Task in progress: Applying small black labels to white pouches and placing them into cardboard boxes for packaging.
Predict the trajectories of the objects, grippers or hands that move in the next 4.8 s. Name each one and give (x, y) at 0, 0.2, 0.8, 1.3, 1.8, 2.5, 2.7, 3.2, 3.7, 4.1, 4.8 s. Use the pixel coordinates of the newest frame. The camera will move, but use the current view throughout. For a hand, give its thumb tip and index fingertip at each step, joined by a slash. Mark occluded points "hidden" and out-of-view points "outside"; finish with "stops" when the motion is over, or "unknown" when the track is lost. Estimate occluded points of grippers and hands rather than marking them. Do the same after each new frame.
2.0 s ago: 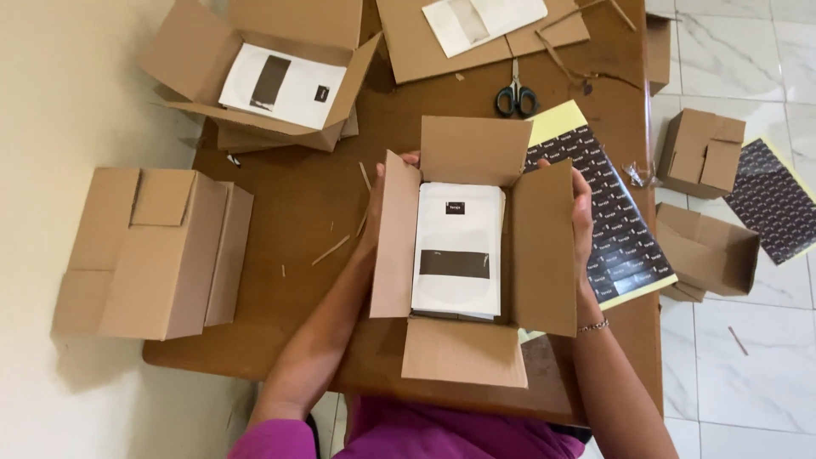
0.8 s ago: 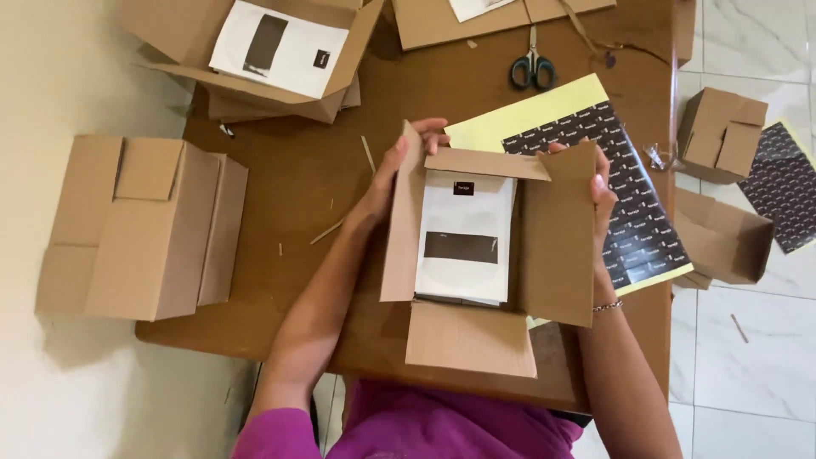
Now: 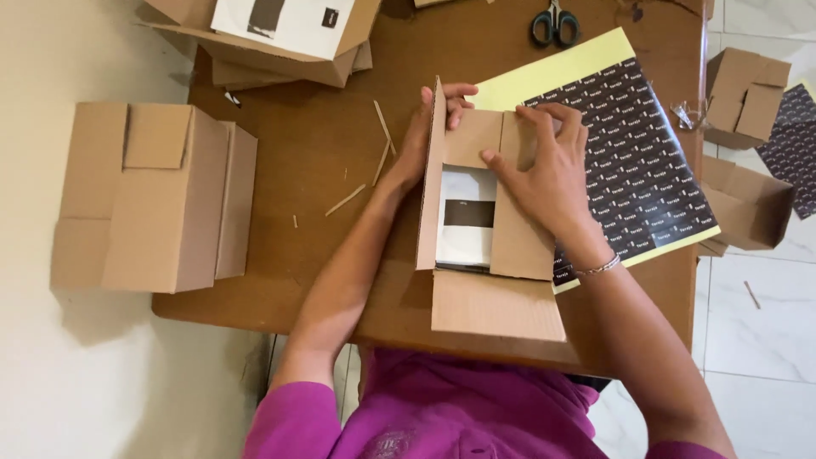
cardboard box with white pouches: (491, 198) (491, 199) (509, 211) (516, 220) (503, 209) (506, 202) stops
left hand: (423, 91)/(477, 95) (420, 91)/(474, 98) (392, 90)/(464, 76) (564, 179)/(573, 113) (566, 95)/(575, 96) (411, 72)/(403, 49) (374, 131)/(324, 73) (555, 103)/(568, 103) (557, 99)/(566, 110) (562, 97)/(566, 109) (584, 105)/(578, 93)
right hand: (487, 157)/(521, 115) (492, 153)/(522, 112) (623, 132)/(610, 89) (633, 137)/(618, 100) (632, 136)/(616, 99) (628, 136)/(613, 95) (627, 142)/(610, 87) (622, 137)/(610, 81) (621, 144)/(608, 80) stops

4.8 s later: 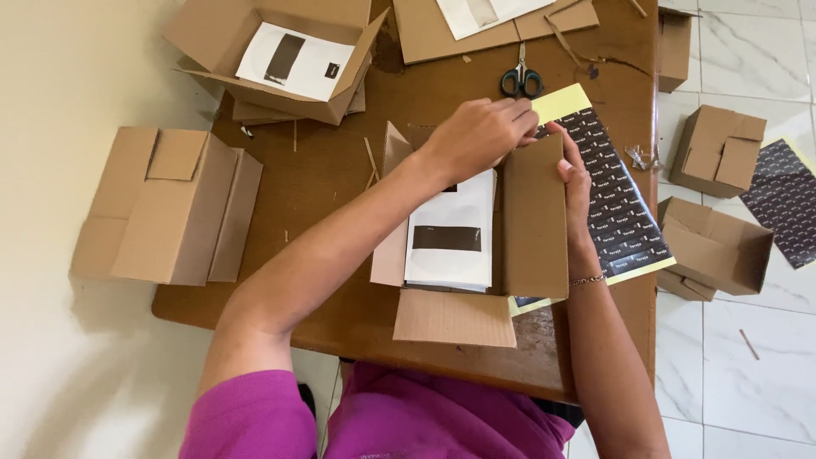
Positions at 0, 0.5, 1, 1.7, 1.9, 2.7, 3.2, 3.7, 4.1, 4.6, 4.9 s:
cardboard box with white pouches: (465, 222) (465, 223) (461, 227) (450, 233) (449, 228) (422, 210) (419, 214) (422, 218) (423, 217) (421, 218) (416, 219)
left hand: (529, 140)/(523, 130) (530, 143)/(538, 125) (477, 258)/(490, 212) (384, 357)/(347, 245) (409, 341)/(358, 262) (384, 209)/(325, 188) (383, 210)/(339, 189) (396, 202)/(403, 132) (425, 148)/(439, 113) (459, 123)/(463, 92) (466, 142)/(482, 107)
right hand: (555, 171)/(547, 122) (551, 165)/(543, 114) (551, 164)/(542, 127) (473, 192)/(486, 160) (473, 191)/(486, 159) (487, 213)/(493, 168) (437, 207)/(458, 163) (430, 197)/(464, 151) (430, 197)/(469, 150) (435, 185)/(472, 146) (437, 194)/(471, 152)

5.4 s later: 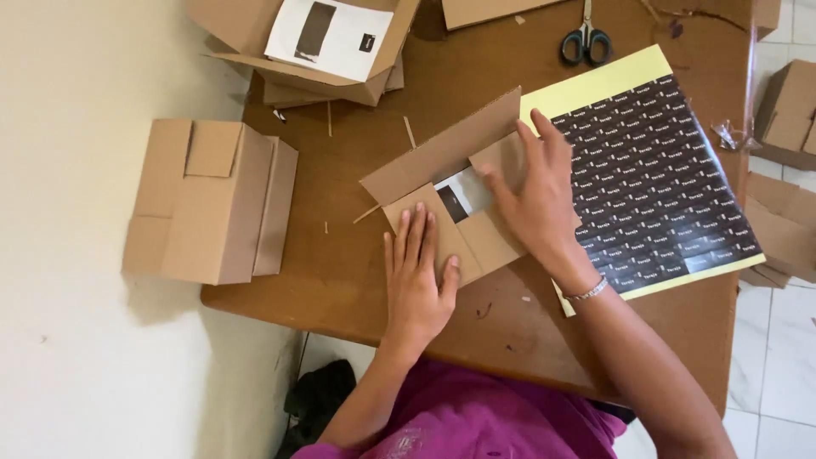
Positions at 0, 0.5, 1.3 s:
right hand: (483, 170)/(523, 123) (509, 239)/(513, 190) (502, 243)/(524, 178)

